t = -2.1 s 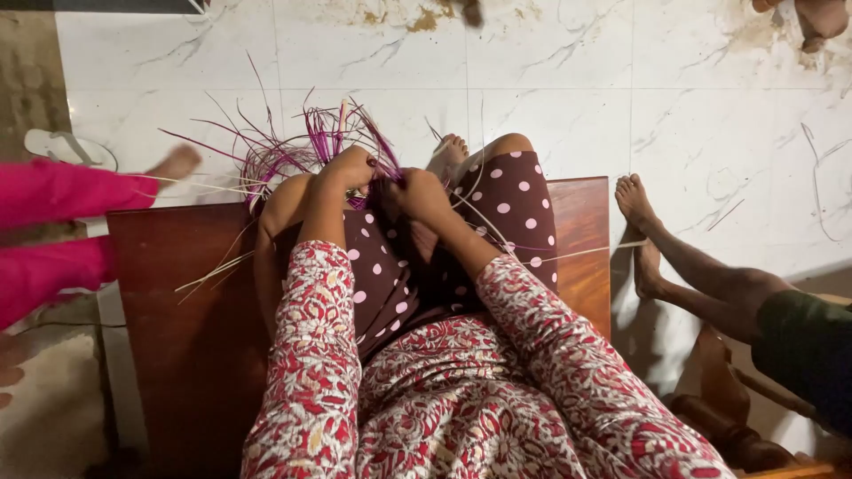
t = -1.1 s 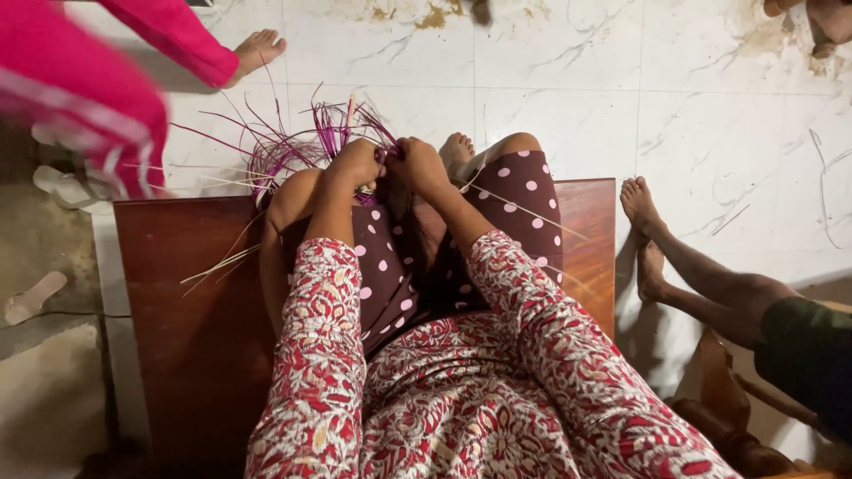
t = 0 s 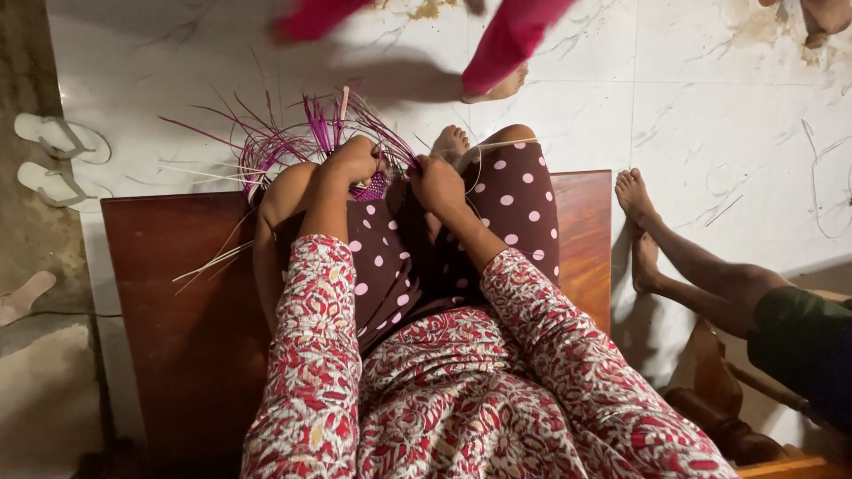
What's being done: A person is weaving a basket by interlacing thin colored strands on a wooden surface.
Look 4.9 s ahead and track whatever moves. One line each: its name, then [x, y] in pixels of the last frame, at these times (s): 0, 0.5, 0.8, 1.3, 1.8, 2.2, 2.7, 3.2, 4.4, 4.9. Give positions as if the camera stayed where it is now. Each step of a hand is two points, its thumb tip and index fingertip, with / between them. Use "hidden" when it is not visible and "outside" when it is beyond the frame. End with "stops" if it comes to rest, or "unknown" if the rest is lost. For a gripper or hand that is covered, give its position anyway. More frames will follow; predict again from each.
right hand: [410, 174]/[415, 166] [394, 170]/[402, 165] [391, 166]/[396, 170] [390, 155]/[396, 159] [384, 163]/[393, 164] [400, 164]/[404, 172] [396, 177]/[405, 184] [382, 150]/[392, 149] [389, 155]/[396, 152] [387, 155]/[397, 156]

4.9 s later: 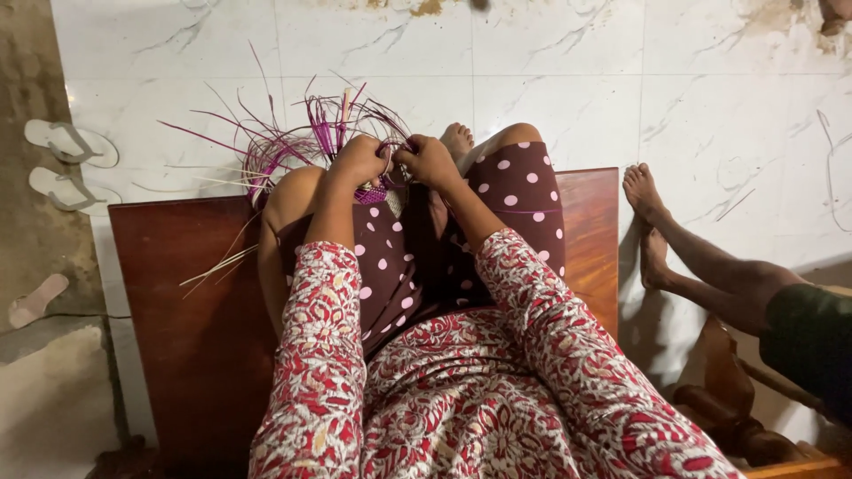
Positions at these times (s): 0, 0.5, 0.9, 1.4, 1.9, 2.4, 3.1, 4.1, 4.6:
left hand: [394, 160]/[386, 174] [394, 161]/[386, 174] [393, 162]/[388, 171] [390, 163]/[388, 171] [386, 156]/[387, 154] [378, 128]/[381, 125] [309, 58]/[321, 48] [351, 90]/[337, 86] [422, 170]/[423, 176]
right hand: [392, 156]/[402, 156] [394, 156]/[404, 159] [400, 175]/[406, 171] [395, 157]/[400, 151] [395, 150]/[398, 140] [403, 179]/[401, 180] [464, 243]/[459, 245] [511, 282]/[497, 274] [483, 221]/[474, 218]

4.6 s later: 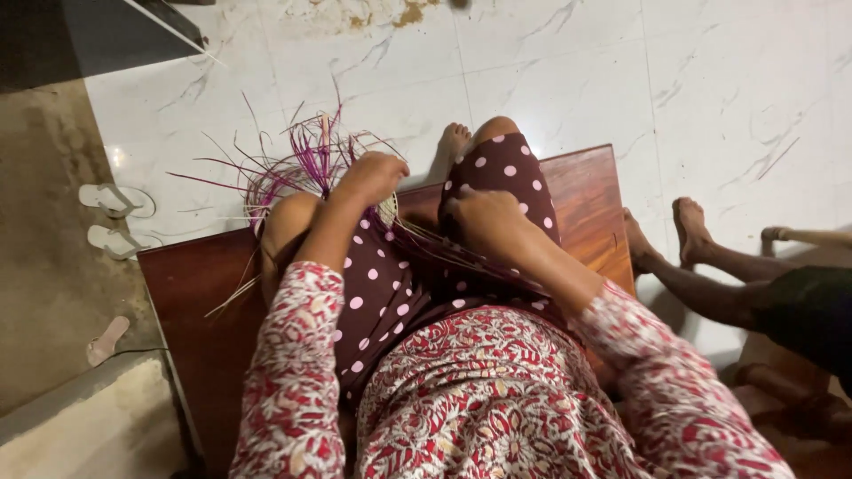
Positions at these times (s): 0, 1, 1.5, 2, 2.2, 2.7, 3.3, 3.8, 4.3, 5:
left hand: [402, 178]/[406, 184] [374, 153]/[374, 157] [394, 123]/[395, 127] [373, 158]/[373, 166] [375, 154]/[374, 164] [372, 174]/[372, 175] [373, 166]/[370, 160] [369, 176]/[367, 172] [373, 157]/[371, 156] [381, 144]/[376, 159]
right hand: [464, 220]/[456, 218] [380, 162]/[383, 173] [429, 72]/[432, 83] [376, 161]/[379, 173] [391, 160]/[388, 166] [387, 153]/[385, 159] [401, 137]/[405, 142] [378, 127]/[380, 138] [397, 137]/[397, 144] [446, 75]/[447, 82]

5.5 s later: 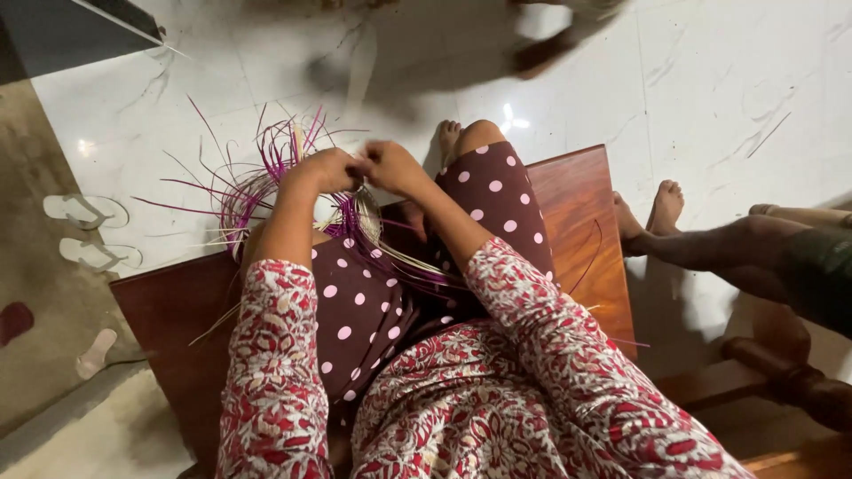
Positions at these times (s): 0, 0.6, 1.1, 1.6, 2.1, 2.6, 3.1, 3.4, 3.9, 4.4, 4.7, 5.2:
left hand: [358, 194]/[360, 188] [360, 165]/[359, 169] [357, 182]/[358, 183] [363, 173]/[368, 170] [327, 201]/[334, 197] [330, 211]/[335, 211] [332, 214]/[336, 211] [331, 215]/[336, 213] [330, 216]/[336, 212] [329, 206]/[334, 210] [333, 200]/[336, 202] [323, 200]/[316, 200]
right hand: [352, 164]/[361, 168] [388, 129]/[386, 138] [369, 179]/[369, 187] [406, 97]/[410, 110] [358, 173]/[358, 178] [363, 176]/[364, 185] [361, 173]/[368, 177] [365, 183]/[366, 179] [371, 192]/[361, 177] stops

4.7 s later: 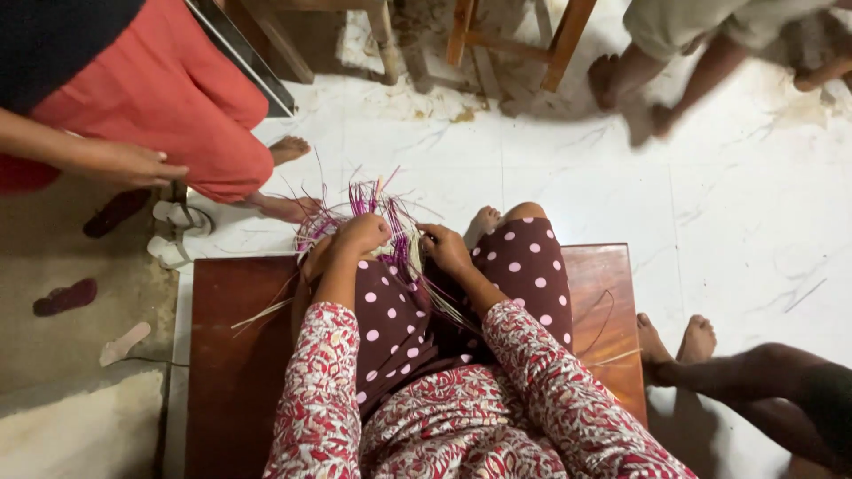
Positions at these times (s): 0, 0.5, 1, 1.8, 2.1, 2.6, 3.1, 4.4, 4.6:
left hand: [388, 239]/[389, 242] [380, 236]/[374, 236] [385, 238]/[380, 236] [386, 246]/[380, 243] [388, 245]/[382, 248] [379, 241]/[373, 240] [306, 269]/[299, 281] [303, 295]/[302, 302] [300, 298]/[302, 305]
right hand: [421, 239]/[413, 225] [419, 239]/[413, 226] [423, 239]/[416, 225] [418, 239]/[416, 232] [415, 243]/[415, 237] [425, 240]/[422, 233] [426, 245]/[421, 239] stops

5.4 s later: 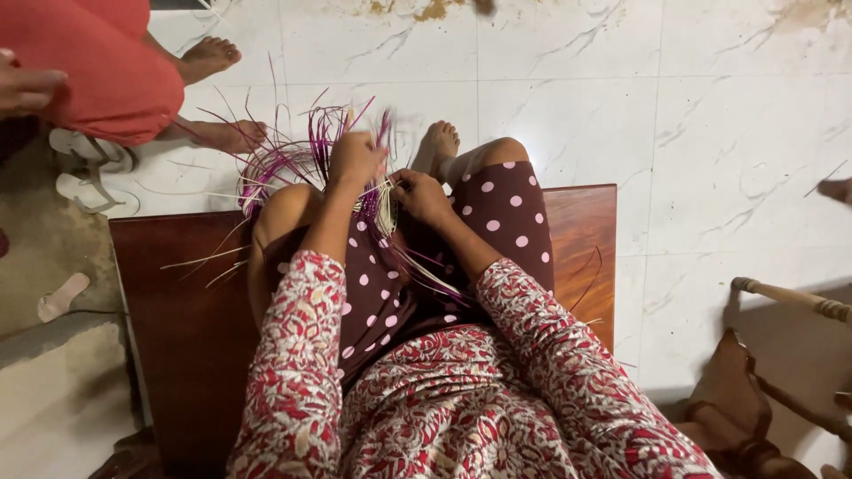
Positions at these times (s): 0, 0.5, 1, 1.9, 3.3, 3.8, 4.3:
partly woven purple and cream basket: [330, 189] [327, 187] [326, 187] [318, 185] stops
left hand: [384, 155]/[380, 161] [335, 121]/[335, 127] [358, 199]/[363, 197] [346, 190]/[366, 192] [354, 191]/[359, 191] [344, 187]/[358, 192] [343, 186]/[358, 191]
right hand: [394, 189]/[390, 182] [393, 189]/[390, 181] [390, 176]/[390, 182] [367, 196]/[373, 194] [355, 182]/[364, 176] [338, 205]/[347, 200] [329, 203]/[341, 206]

